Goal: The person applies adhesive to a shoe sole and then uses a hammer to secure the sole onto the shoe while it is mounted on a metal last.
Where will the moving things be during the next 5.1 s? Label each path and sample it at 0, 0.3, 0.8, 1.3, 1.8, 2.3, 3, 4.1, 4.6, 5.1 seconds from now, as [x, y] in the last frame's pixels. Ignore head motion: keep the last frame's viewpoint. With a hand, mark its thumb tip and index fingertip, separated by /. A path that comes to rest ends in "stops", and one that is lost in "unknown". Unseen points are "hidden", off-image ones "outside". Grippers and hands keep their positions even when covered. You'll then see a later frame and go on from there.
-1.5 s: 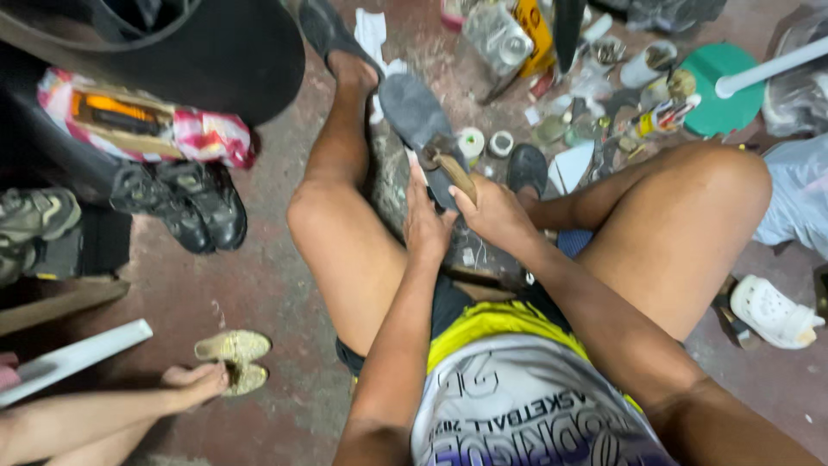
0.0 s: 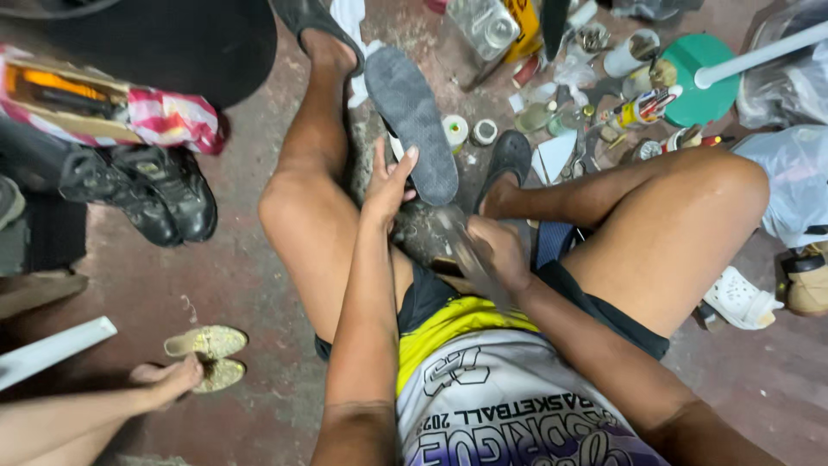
gray-soled shoe: [413, 126] [407, 127] [406, 144] [400, 142] [403, 149] [407, 163] [408, 172] [421, 174] [427, 183] [422, 170]
wooden-handled hammer: [468, 252] [533, 184] [599, 136] [514, 111] [451, 131] [423, 69] [440, 3] [402, 48] [408, 99] [439, 45]
left hand: [410, 157]/[379, 144] [378, 152]/[394, 152] [408, 167]/[379, 149] [413, 182]/[377, 169] [412, 175]/[378, 165] [414, 192]/[383, 179] [429, 165]/[351, 143] [444, 179]/[366, 141] [450, 174]/[371, 139] [440, 180]/[359, 158]
right hand: [458, 243]/[469, 241] [506, 226]/[485, 231] [581, 179]/[523, 181] [498, 150]/[473, 171] [461, 130]/[461, 162] [443, 88]/[443, 119] [468, 38]/[467, 58] [418, 66]/[424, 81] [419, 97]/[437, 84] [461, 87]/[472, 95]

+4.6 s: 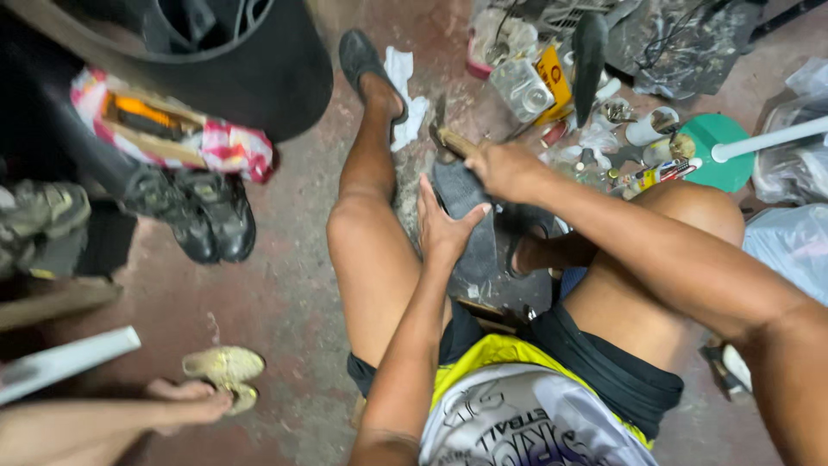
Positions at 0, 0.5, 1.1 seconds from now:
wooden-handled hammer: [457, 142] [493, 100] [638, 258]
left hand: [488, 211]/[417, 175] [478, 216]/[404, 191] [477, 228]/[436, 218]
right hand: [467, 141]/[484, 131] [510, 136]/[517, 142] [628, 277]/[620, 280]

